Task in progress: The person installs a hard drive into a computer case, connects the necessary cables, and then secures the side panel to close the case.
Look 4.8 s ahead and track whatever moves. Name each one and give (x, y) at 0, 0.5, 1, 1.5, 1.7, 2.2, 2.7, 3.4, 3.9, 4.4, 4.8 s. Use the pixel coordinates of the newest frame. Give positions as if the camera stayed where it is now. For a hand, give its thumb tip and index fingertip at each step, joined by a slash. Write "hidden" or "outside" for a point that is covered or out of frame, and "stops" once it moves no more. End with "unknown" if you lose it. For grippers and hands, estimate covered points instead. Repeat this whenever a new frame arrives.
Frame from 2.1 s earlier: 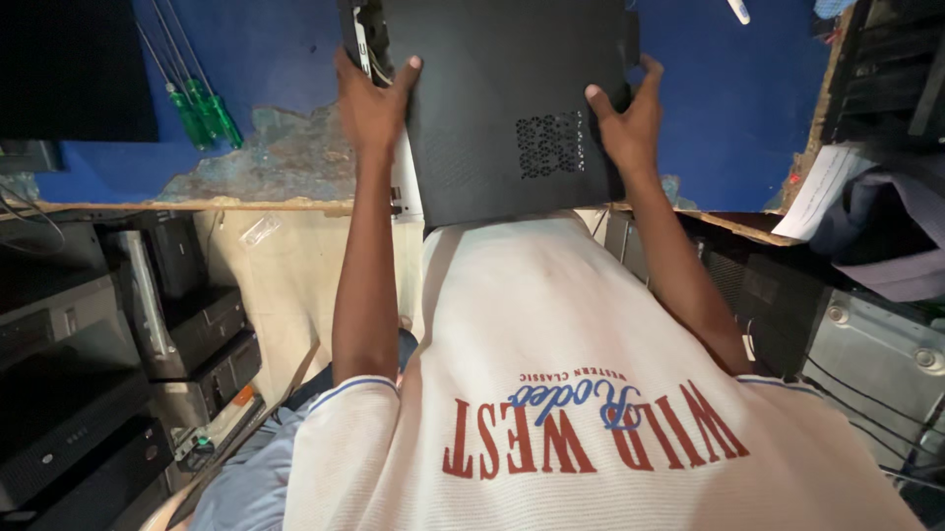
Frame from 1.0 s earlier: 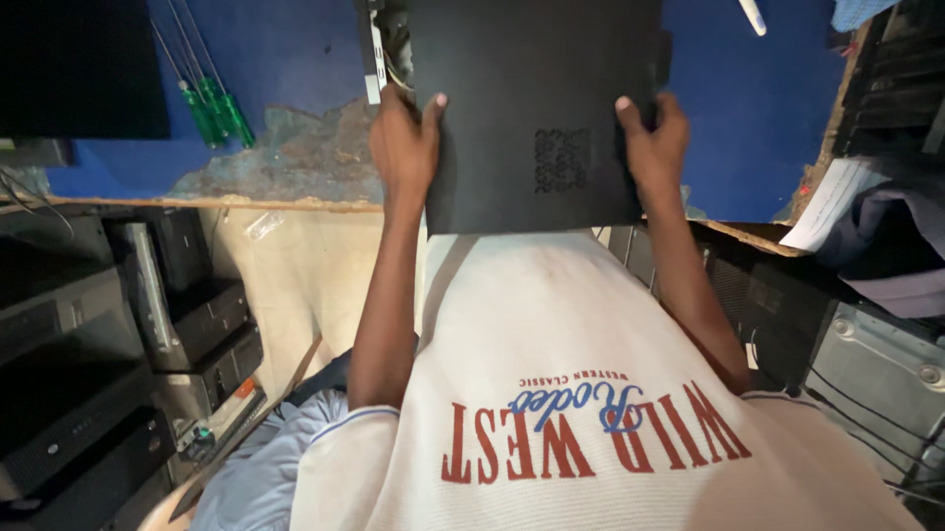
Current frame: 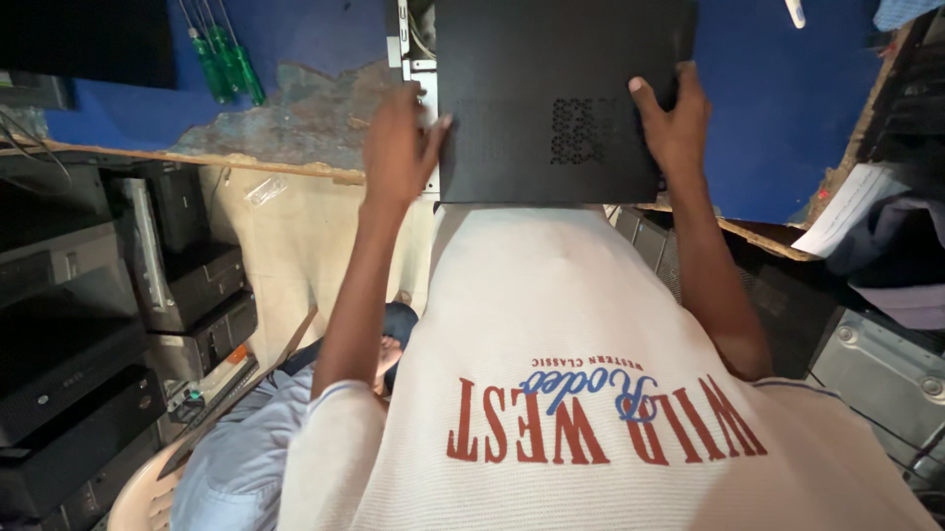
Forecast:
left hand: (446, 120)/(420, 96) (427, 197)/(414, 154) (424, 185)/(434, 150) (415, 167)/(385, 121) (407, 138)/(374, 100) (396, 120)/(384, 94) (410, 99)/(399, 73) (482, 94)/(452, 120) (464, 103)/(433, 125) (453, 123)/(430, 139) (478, 189)/(488, 134)
right hand: (633, 80)/(672, 61) (628, 78)/(669, 57) (623, 70)/(656, 56) (620, 75)/(658, 56) (628, 73)/(663, 50) (623, 74)/(664, 48) (624, 88)/(653, 72) (678, 66)/(677, 63) (638, 75)/(652, 79) (638, 85)/(661, 81) (554, 207)/(582, 117)

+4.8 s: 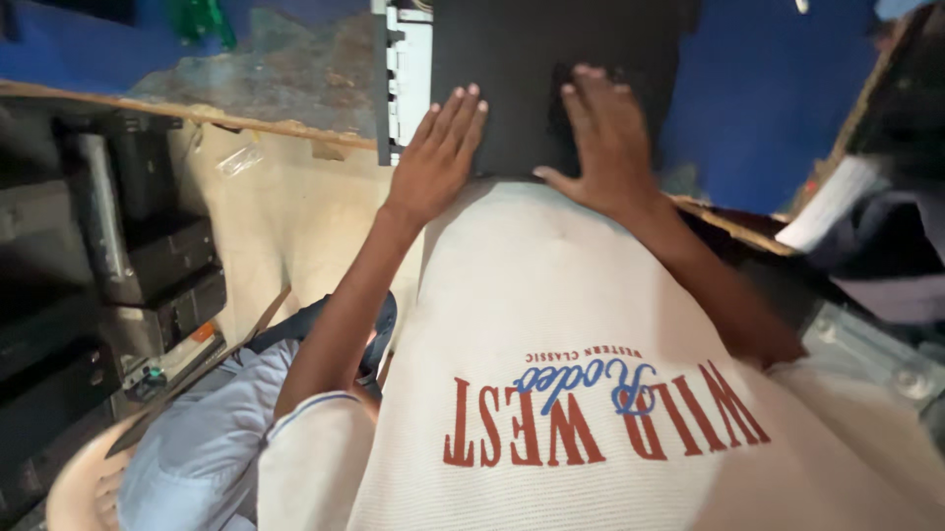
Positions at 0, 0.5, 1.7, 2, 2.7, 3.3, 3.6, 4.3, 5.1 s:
black vented computer side panel: (552, 59) (554, 61) (572, 32) (576, 29) (564, 35) (563, 34) (566, 15) (596, 10) (599, 17)
left hand: (468, 159)/(480, 99) (465, 150)/(479, 104) (381, 33)/outside (393, 31)/outside (408, 36)/outside (411, 28)/outside (401, 27)/outside (397, 27)/outside (380, 21)/outside
right hand: (546, 181)/(579, 85) (544, 175)/(540, 111) (715, 24)/outside (732, 19)/outside (779, 17)/outside (651, 65)/(642, 66) (667, 39)/(656, 39) (689, 20)/(702, 51) (695, 22)/(700, 40)

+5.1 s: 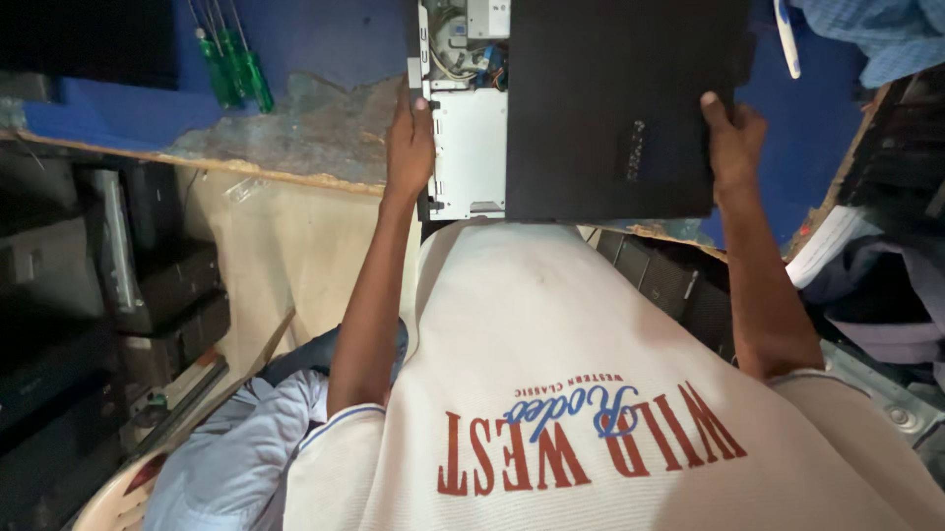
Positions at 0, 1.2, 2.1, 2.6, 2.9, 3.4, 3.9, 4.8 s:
black vented computer side panel: (623, 91) (529, 55) (607, 87) (585, 68) (575, 68) (593, 85) (586, 88) (567, 41)
left hand: (420, 92)/(418, 63) (484, 108)/(446, 110) (521, 139)/(481, 138) (493, 101)/(453, 108) (494, 110)/(456, 115) (489, 194)/(499, 150) (499, 181)/(506, 141) (387, 40)/outside
right hand: (711, 95)/(715, 109) (646, 55)/(638, 57) (716, 99)/(715, 89) (672, 58)/(665, 67) (666, 69)/(668, 67) (578, 212)/(582, 144) (575, 179)/(566, 148) (667, 37)/outside

